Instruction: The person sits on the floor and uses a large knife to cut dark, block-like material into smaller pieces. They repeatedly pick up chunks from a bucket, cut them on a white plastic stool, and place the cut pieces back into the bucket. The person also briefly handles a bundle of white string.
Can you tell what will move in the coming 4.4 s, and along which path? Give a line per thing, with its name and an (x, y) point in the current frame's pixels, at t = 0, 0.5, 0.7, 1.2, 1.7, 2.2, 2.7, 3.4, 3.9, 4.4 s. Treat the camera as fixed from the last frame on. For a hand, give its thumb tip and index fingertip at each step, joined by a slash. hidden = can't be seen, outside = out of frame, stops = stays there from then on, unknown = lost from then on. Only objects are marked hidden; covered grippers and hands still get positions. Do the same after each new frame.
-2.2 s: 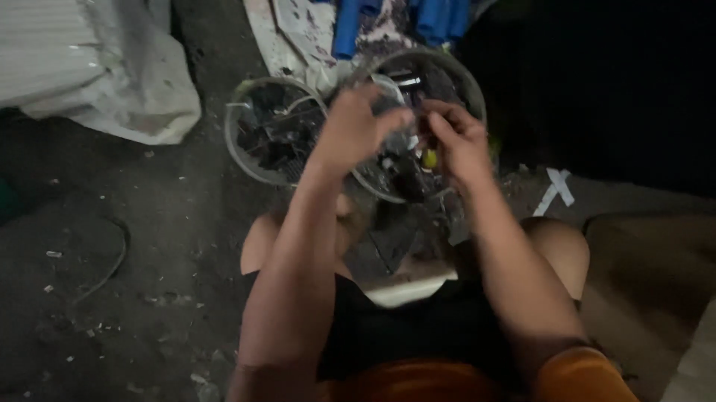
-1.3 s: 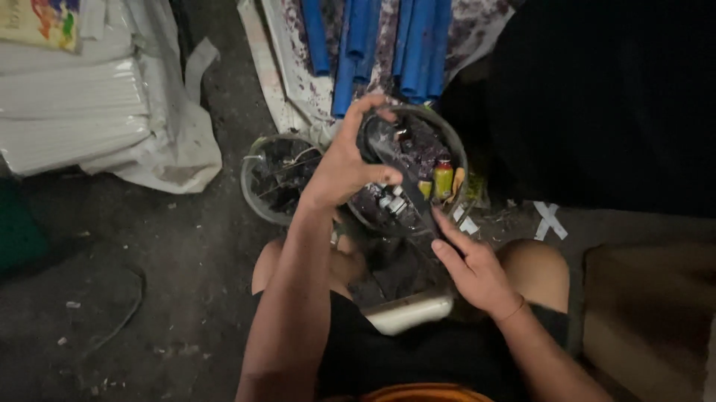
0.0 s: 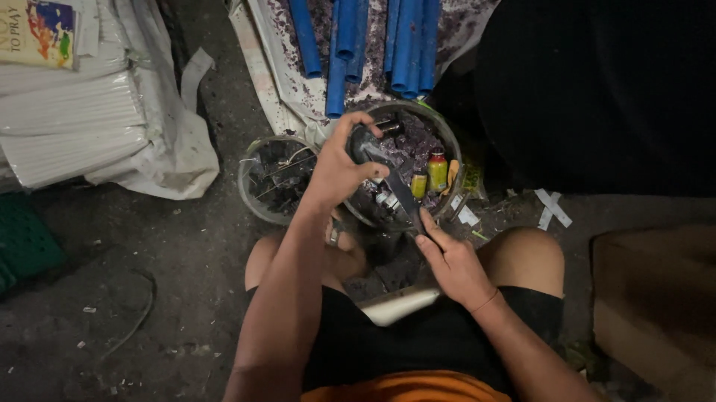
large kitchen knife: (411, 209) (416, 209) (402, 214) (412, 231) (416, 229) (409, 214) (431, 146) (422, 202) (422, 211) (405, 221)
dark gray wax chunk: (364, 145) (361, 146) (355, 143) (366, 149) (359, 149) (364, 143) (394, 151) (368, 141) (368, 144) (362, 140)
left hand: (392, 173)/(370, 123) (389, 168)/(375, 120) (386, 159)/(369, 121) (396, 172)/(387, 136) (389, 185)/(379, 133) (393, 176)/(375, 123) (399, 162)/(398, 149) (389, 168)/(376, 116) (392, 167)/(380, 124) (387, 148)/(370, 122)
right hand: (421, 238)/(417, 211) (429, 236)/(426, 207) (414, 238)/(406, 222) (425, 244)/(414, 250) (429, 248)/(418, 243) (421, 240)/(411, 231) (395, 171)/(428, 116) (436, 236)/(430, 209) (441, 241)/(435, 215) (417, 234)/(413, 267)

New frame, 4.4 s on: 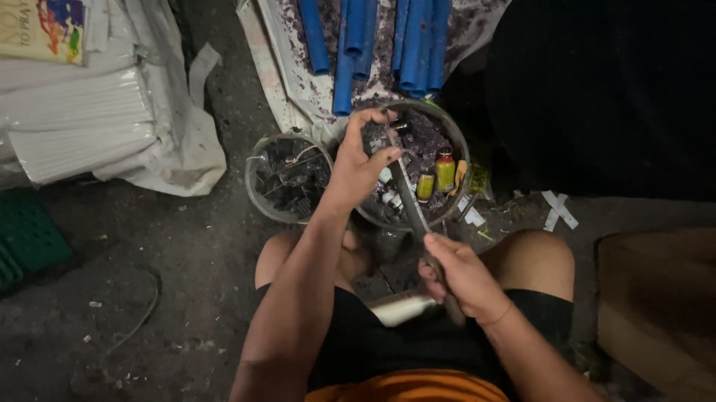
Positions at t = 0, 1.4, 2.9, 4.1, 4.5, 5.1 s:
large kitchen knife: (416, 220) (427, 215) (419, 219) (414, 202) (427, 203) (425, 180)
dark gray wax chunk: (375, 137) (376, 140) (373, 141) (490, 121) hidden hidden
left hand: (400, 146)/(384, 119) (404, 174)/(380, 122) (399, 164)/(374, 126) (512, 136)/(484, 90) unknown
right hand: (428, 233)/(423, 266) (441, 237)/(434, 243) (428, 241)/(427, 220) (420, 209)/(416, 200) (423, 213)/(428, 199) (428, 205)/(441, 184)

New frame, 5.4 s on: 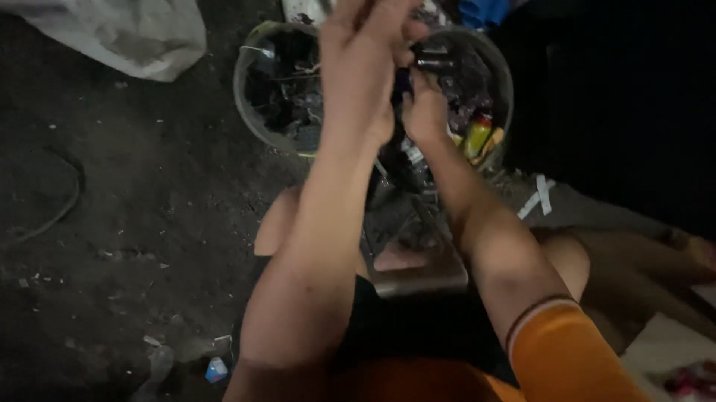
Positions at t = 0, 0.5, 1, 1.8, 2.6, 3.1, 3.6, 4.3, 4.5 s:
large kitchen knife: (454, 148) (448, 147) (442, 146) (524, 208) (490, 214) (476, 215) (482, 219) (498, 208) (499, 204)
dark purple wax chunk: hidden (453, 114) (514, 114) (523, 120) (496, 136) (465, 130) (479, 140) (486, 117) (501, 129)
left hand: (399, 6)/outside (457, 44)/(448, 53) (503, 102)/(502, 64) (535, 154)/(545, 86) (515, 169)/(507, 113) (488, 159)/(471, 117) (504, 171)/(482, 122) (506, 129)/(501, 96) (515, 149)/(525, 102)
right hand: (408, 97)/(410, 77) (469, 126)/(470, 122) (441, 162)/(456, 149) (523, 259)/(533, 226) (491, 251)/(497, 218) (477, 247)/(472, 223) (486, 252)/(486, 225) (500, 250)/(499, 221) (501, 250)/(500, 222)

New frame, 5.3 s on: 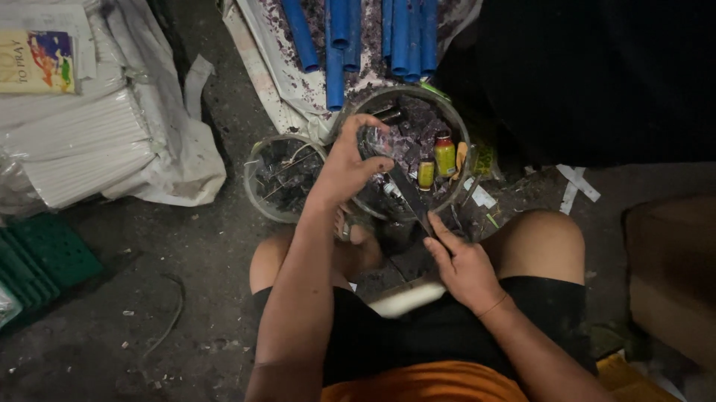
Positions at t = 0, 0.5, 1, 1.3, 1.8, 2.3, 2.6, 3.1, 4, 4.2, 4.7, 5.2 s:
large kitchen knife: (416, 205) (417, 205) (416, 217) (414, 215) (419, 199) (449, 184) (442, 180) (429, 192) (418, 225) (426, 215) (426, 213) (415, 212)
dark purple wax chunk: (373, 143) (371, 144) (369, 148) (369, 147) (371, 142) (391, 140) (399, 126) (377, 136) (380, 147) (376, 143) (375, 149) (373, 140)
left hand: (396, 161)/(378, 125) (399, 163)/(376, 125) (400, 176)/(383, 144) (400, 177)/(378, 142) (397, 157)/(379, 128) (383, 129)/(388, 127) (397, 134)/(393, 109) (389, 152)/(385, 107) (400, 155)/(393, 134) (407, 163)/(389, 124) (404, 178)/(395, 126) (402, 163)/(383, 123)
right hand: (429, 238)/(427, 212) (430, 236)/(425, 219) (433, 244)/(424, 228) (427, 242)/(418, 226) (431, 234)/(425, 217) (453, 223)/(457, 206) (461, 222)/(461, 203) (443, 231)/(441, 206) (435, 238)/(424, 249) (445, 226)/(436, 255) (438, 236)/(428, 226) (433, 234)/(427, 245)

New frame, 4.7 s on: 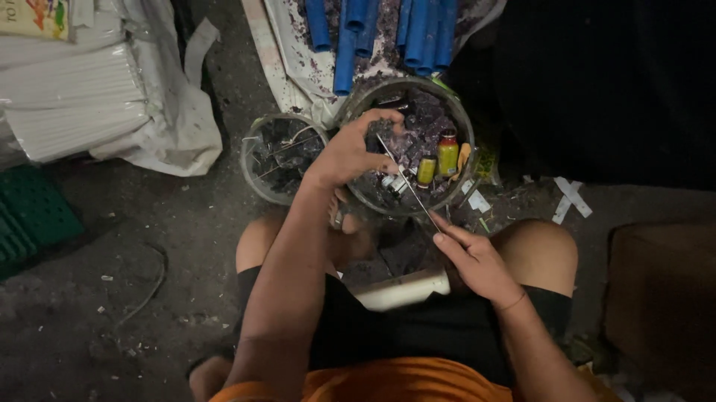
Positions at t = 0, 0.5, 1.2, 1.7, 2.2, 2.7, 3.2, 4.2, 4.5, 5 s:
large kitchen knife: (424, 209) (413, 207) (422, 205) (464, 149) (425, 191) (437, 183) (450, 175) (442, 168) (435, 170) (463, 165)
dark purple wax chunk: (380, 137) (379, 128) (378, 134) (411, 155) (365, 137) hidden hidden hidden hidden hidden
left hand: (407, 171)/(403, 116) (406, 155)/(391, 111) (400, 163)/(395, 114) (421, 180)/(427, 136) (377, 136)/(369, 121) outside (345, 161)/(334, 157) (390, 145)/(366, 138) (379, 143)/(360, 136) (415, 149)/(403, 136)
right hand: (433, 234)/(424, 223) (428, 231)/(420, 241) (429, 229)/(424, 213) (436, 201)/(455, 176) (419, 206)/(429, 185) (429, 208)/(425, 202) (436, 192)/(441, 179) (434, 195)/(442, 185) (428, 198)/(439, 188) (446, 189)/(455, 184)

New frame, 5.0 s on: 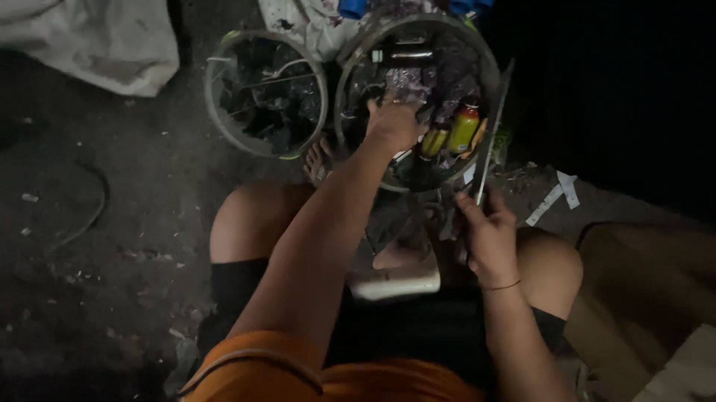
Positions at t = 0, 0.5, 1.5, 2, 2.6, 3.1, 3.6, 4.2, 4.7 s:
large kitchen knife: (487, 162) (485, 157) (496, 145) (531, 130) (507, 93) (462, 189) (452, 224) (428, 224) (453, 225)
round purple wax disc: hidden hidden (442, 173) (446, 191) (412, 108) (419, 128) (427, 145) (419, 133) (419, 149)
left hand: (429, 122)/(417, 100) (414, 108)/(431, 81) (441, 187)/(443, 166) (453, 213)/(464, 175) (434, 121)/(400, 94) (440, 164)/(430, 95) (441, 207)/(440, 122) (428, 156)/(418, 115) (441, 183)/(441, 136)
right hand: (461, 188)/(470, 180) (458, 197)/(467, 182) (446, 194)/(474, 164) (463, 186)/(498, 162) (463, 147)/(490, 116) (474, 239)/(479, 207) (465, 277)/(467, 245) (433, 262)/(435, 234) (460, 270)/(461, 239)

